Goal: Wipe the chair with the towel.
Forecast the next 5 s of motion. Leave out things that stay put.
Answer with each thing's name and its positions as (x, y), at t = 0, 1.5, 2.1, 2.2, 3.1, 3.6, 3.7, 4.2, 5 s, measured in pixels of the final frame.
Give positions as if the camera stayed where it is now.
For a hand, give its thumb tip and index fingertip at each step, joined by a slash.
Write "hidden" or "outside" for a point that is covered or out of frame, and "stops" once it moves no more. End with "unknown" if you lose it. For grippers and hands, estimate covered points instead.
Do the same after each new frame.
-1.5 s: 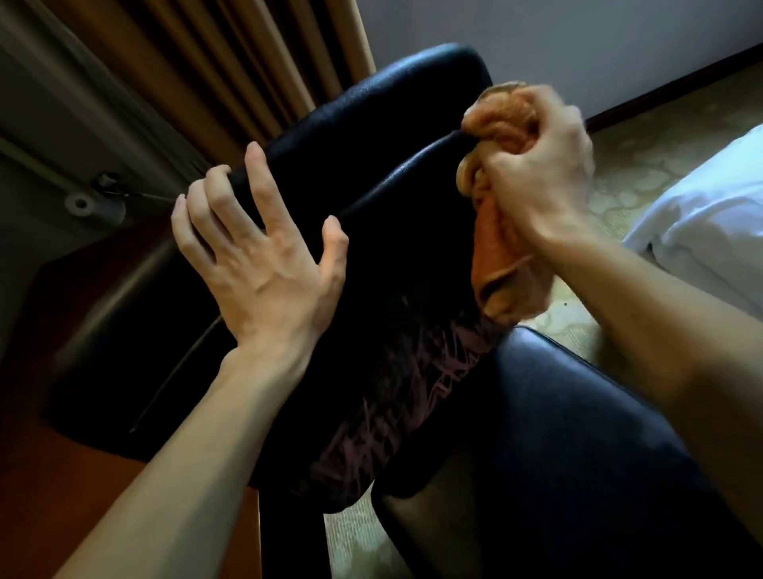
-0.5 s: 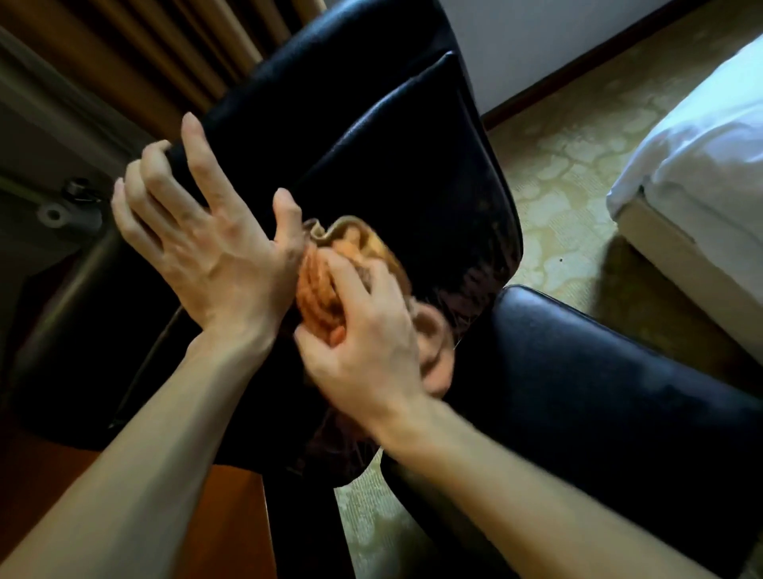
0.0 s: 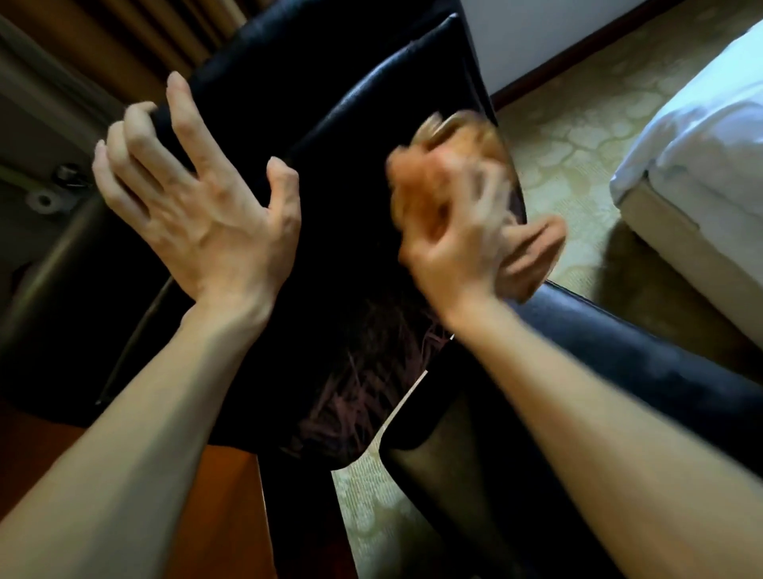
orange towel: (447, 185) (422, 324) (461, 271) (399, 360) (305, 508) (388, 430) (325, 506) (512, 207) (502, 264)
black leather swivel chair: (376, 275) (378, 270) (330, 338) (368, 310) (380, 350) (379, 350) (383, 350) (409, 305) (420, 302)
left hand: (268, 153)/(156, 81) (277, 224)/(186, 124) (275, 224)/(188, 128) (276, 227)/(187, 133) (281, 345)/(254, 268) (281, 341)/(257, 266) (281, 341)/(257, 266) (373, 264)/(376, 196) (374, 260)/(379, 192)
right hand: (415, 209)/(434, 162) (325, 379)/(317, 330) (355, 268)/(369, 227) (286, 394)/(303, 345) (295, 552)/(290, 506) (305, 452)/(313, 407) (299, 533)/(300, 486) (509, 206)/(533, 163) (504, 258)/(530, 229)

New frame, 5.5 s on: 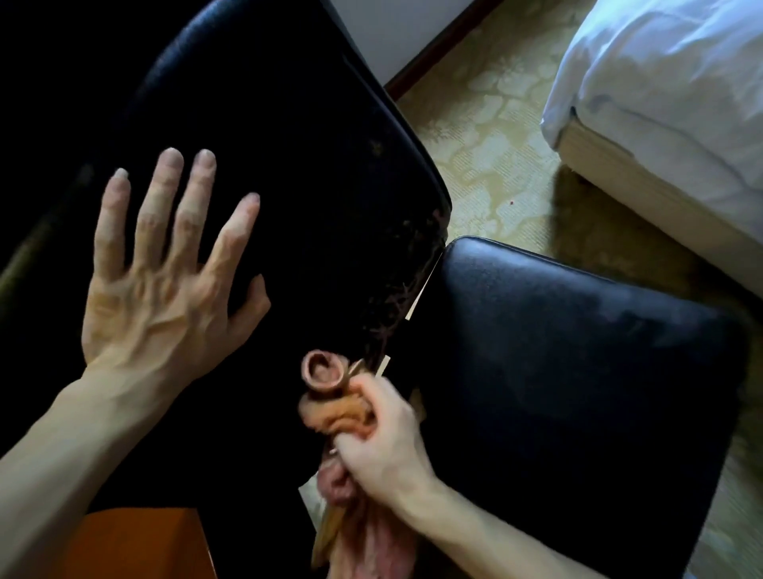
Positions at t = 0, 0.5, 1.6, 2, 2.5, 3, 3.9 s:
orange towel: (346, 460) (427, 198) (349, 76) (383, 280) (361, 233) (384, 310) (345, 397)
black leather swivel chair: (364, 286) (340, 298) (334, 288) (313, 297) (298, 318) (305, 334) (320, 343)
left hand: (258, 266)/(235, 183) (264, 263)/(237, 181) (265, 260)/(239, 175) (256, 257)/(230, 172) (253, 261)/(239, 181) (248, 367)/(263, 315) (198, 435)/(198, 379)
right hand: (342, 436)/(336, 393) (393, 217)/(445, 141) (335, 151)/(354, 66) (393, 334)/(373, 294) (335, 315)/(344, 248) (361, 331)/(392, 268) (279, 441)/(259, 384)

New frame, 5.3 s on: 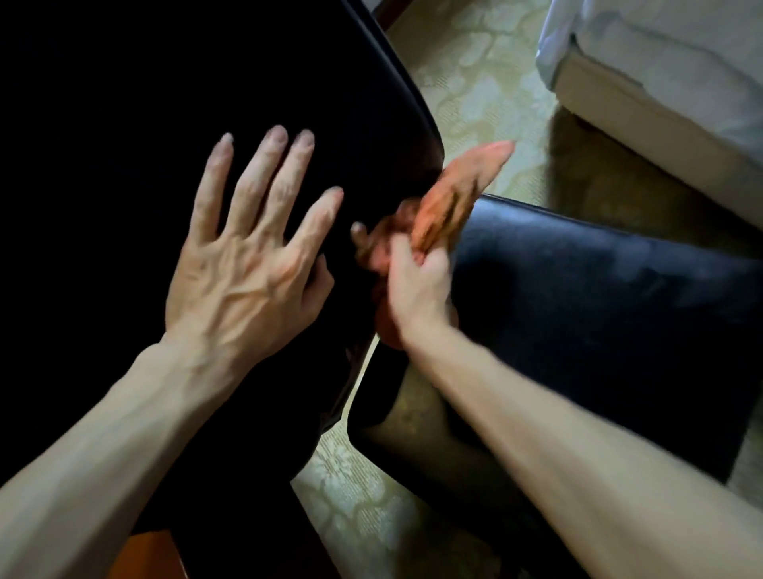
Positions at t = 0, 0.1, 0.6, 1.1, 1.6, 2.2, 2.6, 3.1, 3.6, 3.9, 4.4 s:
orange towel: (429, 227) (404, 292) (456, 180) (350, 461) (422, 204) (374, 285) outside (422, 452) (483, 334) (485, 341) (381, 422)
black leather swivel chair: (352, 281) (365, 245) (355, 247) (369, 266) (339, 316) (296, 352) (311, 391) (343, 348) (349, 335) (362, 348) (333, 298)
left hand: (315, 245)/(322, 177) (316, 244)/(323, 177) (319, 239)/(324, 177) (317, 245)/(329, 189) (280, 298)/(289, 248) (219, 439)/(236, 370) (222, 446)/(237, 377) (339, 417)/(315, 382) (422, 384)/(413, 368) (435, 398)/(422, 380) (330, 465)/(326, 453)
right hand: (388, 233)/(411, 237) (348, 316)/(399, 291) (422, 188)/(440, 187) (348, 402)/(359, 395) (383, 233)/(424, 210) (337, 322)/(360, 303) outside/(316, 566) (402, 419)/(376, 411) (462, 326)/(455, 284) (456, 327)/(463, 308) (380, 431)/(363, 428)

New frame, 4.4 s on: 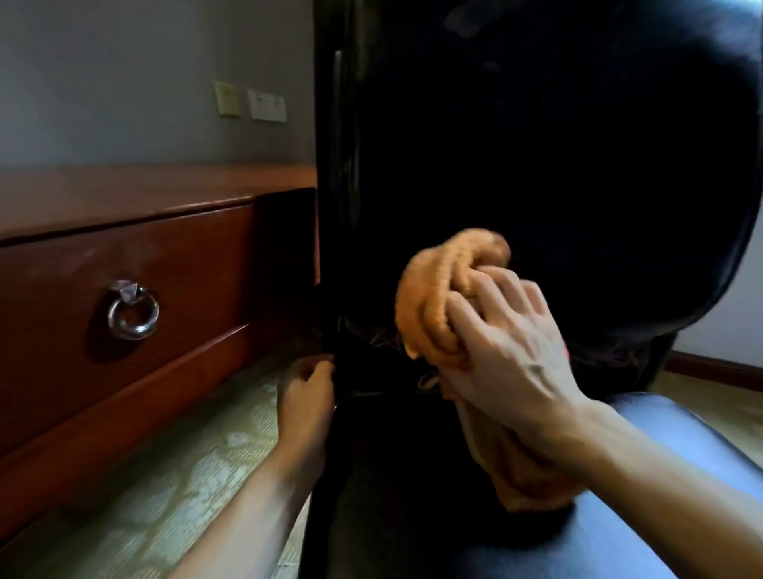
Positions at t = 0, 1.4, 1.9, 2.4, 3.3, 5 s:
orange towel: (453, 334) (370, 321) (447, 346) (521, 370) (463, 389) outside
black leather swivel chair: (536, 257) (504, 293) (497, 281) (529, 292) (516, 310) (567, 337)
left hand: (330, 365)/(341, 357) (300, 342)/(340, 347) (294, 337)/(342, 335) (372, 372)/(344, 365) (375, 381)/(356, 364) (518, 408)/(471, 381)
right hand: (436, 347)/(445, 308) (369, 334)/(335, 312) unknown

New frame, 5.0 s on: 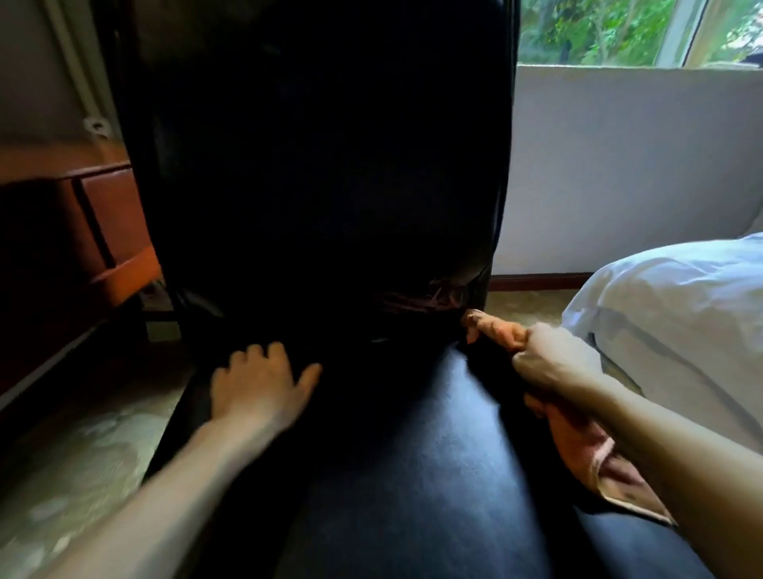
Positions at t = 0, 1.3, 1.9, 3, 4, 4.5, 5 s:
orange towel: (566, 418) (410, 341) (430, 311) (445, 342) (347, 353) (289, 360) (341, 328)
black leather swivel chair: (346, 293) (347, 280) (345, 295) (359, 306) (375, 287) (395, 291) (415, 295)
left hand: (315, 363)/(277, 353) (424, 426)/(364, 363) (423, 426)/(362, 365) (427, 430)/(373, 365) (434, 433)/(384, 369) unknown
right hand: (524, 357)/(523, 354) (362, 319)/(386, 297) (376, 287)/(397, 268) (447, 273)/(459, 283) unknown

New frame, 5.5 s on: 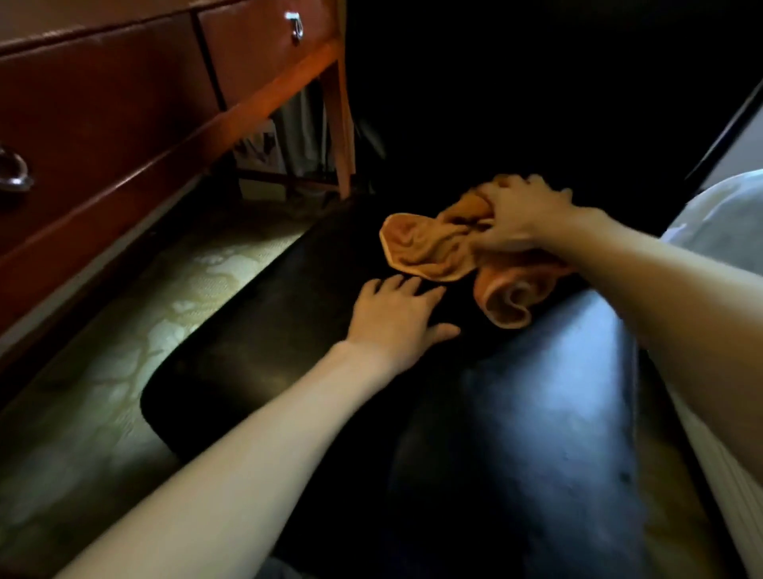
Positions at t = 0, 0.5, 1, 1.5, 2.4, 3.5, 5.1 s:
orange towel: (477, 251) (451, 294) (392, 351) (386, 449) outside (441, 445) (362, 432)
black leather swivel chair: (501, 221) (511, 257) (490, 299) (473, 326) (437, 338) (453, 289) (358, 268)
left hand: (457, 327)/(443, 283) (378, 348)/(376, 305) (293, 382)/(300, 346) (296, 368)/(298, 331) (297, 360)/(298, 323) (316, 409)/(303, 369) (305, 407)/(306, 377)
right hand: (456, 252)/(473, 203) (442, 320)/(451, 278) (393, 379)/(422, 331) (402, 504)/(412, 421) (302, 575)/(264, 514) (452, 398)/(449, 360) (389, 421)/(383, 393)

